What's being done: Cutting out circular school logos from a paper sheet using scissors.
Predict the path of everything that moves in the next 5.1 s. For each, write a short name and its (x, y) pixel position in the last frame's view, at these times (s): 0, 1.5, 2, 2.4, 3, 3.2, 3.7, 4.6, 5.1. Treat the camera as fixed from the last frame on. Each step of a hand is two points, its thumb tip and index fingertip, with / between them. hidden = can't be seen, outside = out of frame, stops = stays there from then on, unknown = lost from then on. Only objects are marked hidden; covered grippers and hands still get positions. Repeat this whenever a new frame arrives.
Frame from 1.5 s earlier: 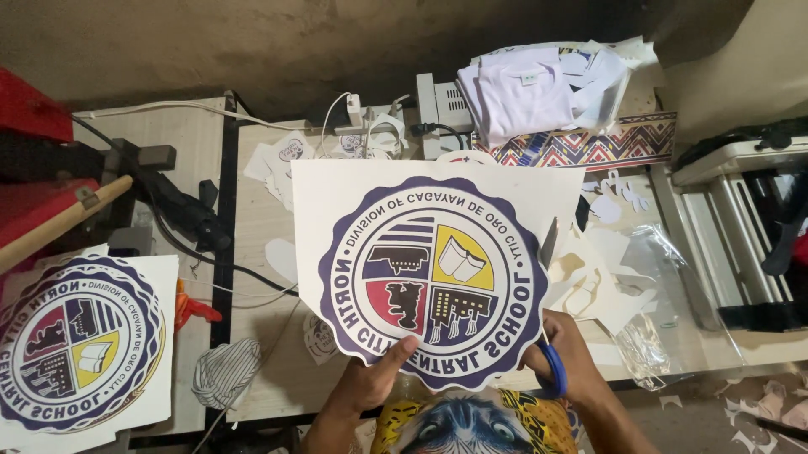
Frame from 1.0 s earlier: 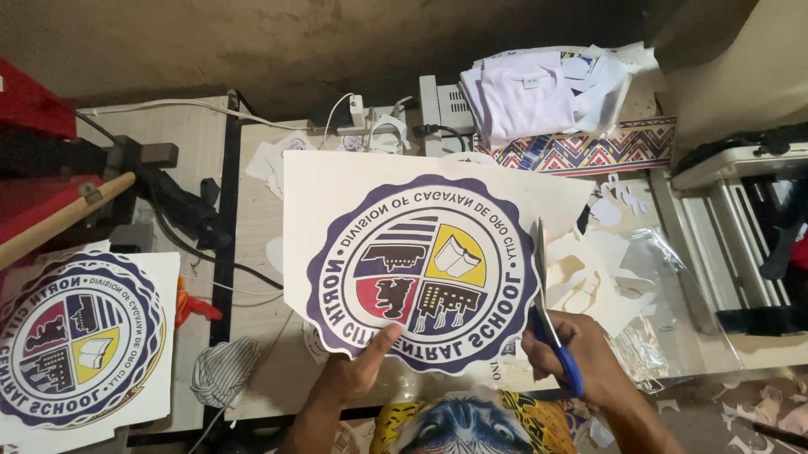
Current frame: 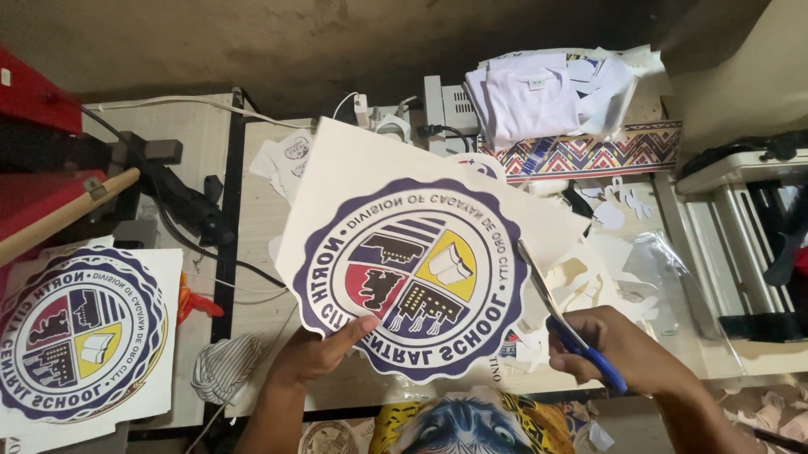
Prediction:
paper sheet with round school logo: (414, 275) (426, 289) (408, 293) (401, 294) (416, 302) (417, 304) (427, 310) (419, 309) (408, 306)
blue-handled scissors: (561, 320) (552, 321) (568, 318) (576, 312) (559, 310) (556, 310) (556, 325) (556, 321) (568, 318)
left hand: (371, 318)/(383, 296) (388, 336)/(399, 312) (363, 333)/(372, 297) (347, 331)/(358, 299) (358, 337)/(372, 316) (361, 337)/(376, 319) (374, 347)/(385, 321) (363, 344)/(380, 317) (346, 332)/(363, 306)
right hand: (551, 360)/(572, 363) (533, 344)/(533, 345) (565, 355)/(592, 360) (595, 361)/(598, 354) (560, 365)/(577, 348) (556, 358)/(566, 345) (542, 355)/(540, 352) (546, 351)/(554, 357) (573, 354)/(591, 358)

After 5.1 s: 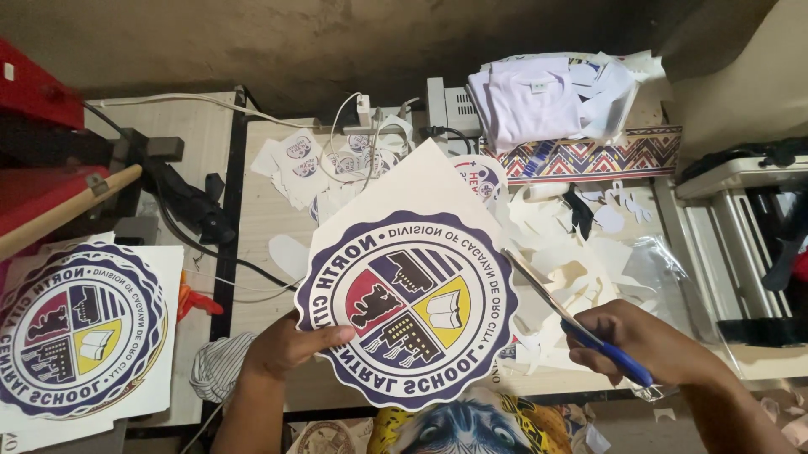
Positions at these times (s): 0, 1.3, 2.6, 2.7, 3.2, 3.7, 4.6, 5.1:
paper sheet with round school logo: (409, 306) (417, 258) (425, 276) (427, 276) (414, 264) (403, 259) (422, 270) (433, 277)
blue-handled scissors: (568, 322) (526, 323) (531, 327) (532, 330) (533, 323) (550, 326) stops
left hand: (347, 332)/(364, 306) (402, 316)/(418, 316) (428, 339)/(441, 341) (426, 338)/(440, 338) (405, 332)/(410, 313) (381, 322)/(386, 307) (391, 330)/(395, 306) (411, 339)/(416, 318)
right hand: (572, 357)/(590, 361) (515, 360)/(510, 350) (502, 344)/(500, 351) (502, 343)/(498, 348) (509, 347)/(514, 354) (537, 356)/(550, 365) (539, 357)/(541, 352) (523, 347)/(522, 352)

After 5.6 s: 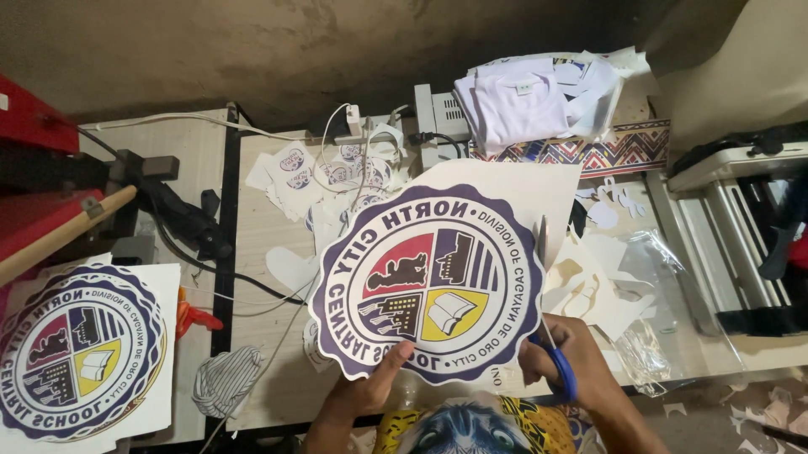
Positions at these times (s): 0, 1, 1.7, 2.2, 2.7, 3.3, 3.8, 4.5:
paper sheet with round school logo: (427, 285) (393, 282) (414, 293) (420, 298) (412, 296) (401, 307) (392, 252) (412, 263)
blue-handled scissors: (544, 322) (564, 323) (549, 320) (542, 322) (546, 319) (575, 320) (540, 315) (536, 324)
left hand: (405, 343)/(410, 324) (352, 334)/(357, 298) (368, 342)/(378, 313) (380, 349)/(388, 321) (365, 345)/(374, 317) (345, 348)/(356, 321) (340, 337)/(368, 290) (370, 321)/(378, 303)
right hand: (517, 346)/(518, 352) (556, 357)/(584, 366) (542, 358)/(552, 353) (521, 350)/(526, 359) (534, 352)/(544, 359) (583, 360)/(602, 363) (532, 350)/(539, 354) (522, 366)/(526, 358)

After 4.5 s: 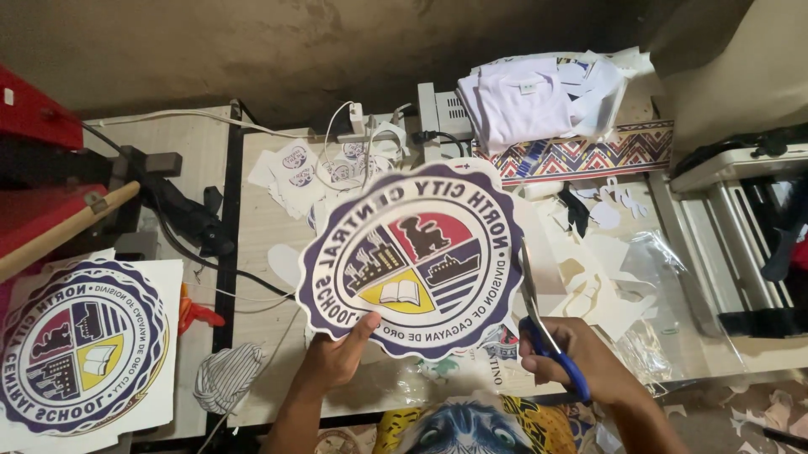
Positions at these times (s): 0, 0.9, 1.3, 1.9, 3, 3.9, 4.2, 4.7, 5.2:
paper sheet with round school logo: (413, 262) (420, 275) (428, 281) (419, 273) (411, 288) (422, 293) (431, 295) (418, 294) (415, 296)
blue-handled scissors: (537, 323) (539, 325) (541, 328) (545, 321) (548, 321) (543, 324) (545, 329) (548, 324) (559, 324)
left hand: (371, 319)/(379, 301) (385, 330)/(397, 317) (404, 339)/(420, 336) (382, 330)/(390, 313) (358, 327)/(367, 306) (376, 339)/(385, 322) (386, 343)/(394, 328) (369, 336)/(378, 320) (361, 337)/(370, 318)
right hand: (522, 365)/(527, 357) (523, 361)/(528, 363) (507, 350)/(506, 352) (523, 346)/(529, 356) (541, 363)/(548, 356) (524, 350)/(532, 361) (516, 352)/(518, 359) (532, 353)/(541, 363) (556, 361)/(575, 369)

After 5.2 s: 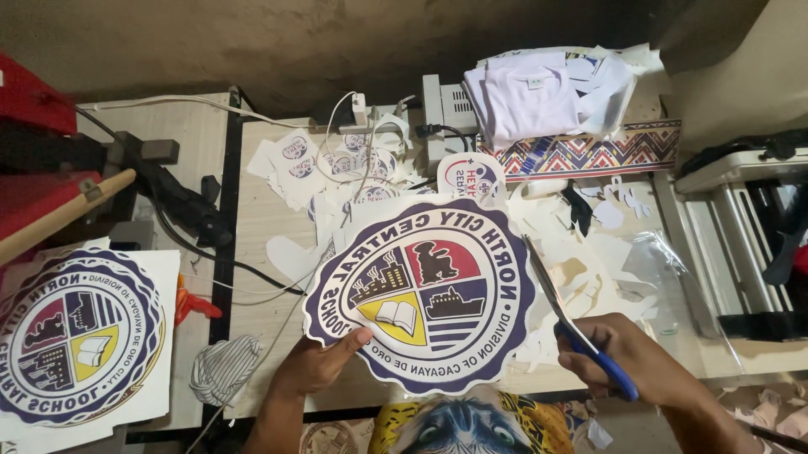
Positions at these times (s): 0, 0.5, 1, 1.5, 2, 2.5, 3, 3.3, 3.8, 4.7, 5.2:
paper sheet with round school logo: (420, 291) (421, 285) (441, 292) (316, 264) (65, 326) (83, 328) stops
blue-handled scissors: (564, 323) (568, 311) (547, 278) (519, 277) (504, 274) (506, 297) (508, 316) (501, 318) (461, 317) (480, 308) (488, 317)
stack of uncut logo sheets: hidden hidden (414, 274) (414, 274) (414, 274) (414, 274) (414, 274) (414, 274) (414, 275) (426, 264) (377, 250)
left hand: (365, 331)/(374, 312) (367, 327)/(379, 312) (389, 322)/(402, 310) (279, 317)/(283, 303) (81, 376)/(82, 375) (262, 308)/(252, 301) (393, 271)/(358, 251) (391, 273)/(356, 253) (364, 271)/(337, 262) (413, 316)/(417, 278) (331, 295)/(335, 286)
right hand: (560, 359)/(579, 368) (553, 344)/(567, 355) (502, 316)/(506, 322) (487, 312)/(487, 314) (480, 312)/(483, 313) (485, 324)/(483, 327) (497, 343)/(507, 339) (494, 345)/(504, 339) (457, 343)/(467, 320) (460, 327)/(468, 314) (493, 331)/(493, 303)

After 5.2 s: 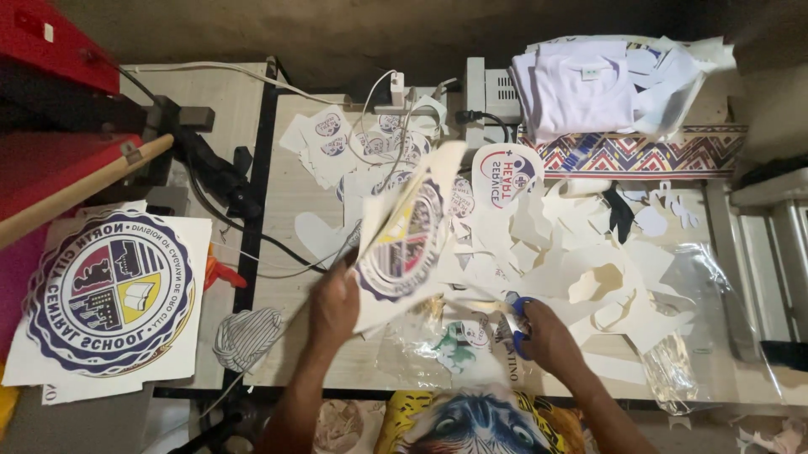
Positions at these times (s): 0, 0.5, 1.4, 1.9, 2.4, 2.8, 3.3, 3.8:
blue-handled scissors: (508, 317) (500, 315) (505, 312) (505, 312) (505, 312) (505, 312) (505, 312) (495, 303)
stack of uncut logo sheets: (404, 237) (395, 219) (486, 276) (477, 258) (489, 257) (630, 52) (626, 66) (610, 54)
left hand: (355, 279)/(359, 269) (335, 268)/(336, 258) (434, 308)/(435, 294) (431, 295)/(431, 287) (417, 272)/(426, 260) (417, 274)/(427, 266) (430, 286)/(438, 283) (434, 300)/(440, 293)
right hand: (513, 333)/(517, 304) (518, 333)/(516, 313) (548, 306)/(555, 281) (524, 299)/(526, 294) (563, 282)/(558, 288) (642, 126)/(638, 119) (634, 123)/(628, 121) (508, 321)/(510, 295)

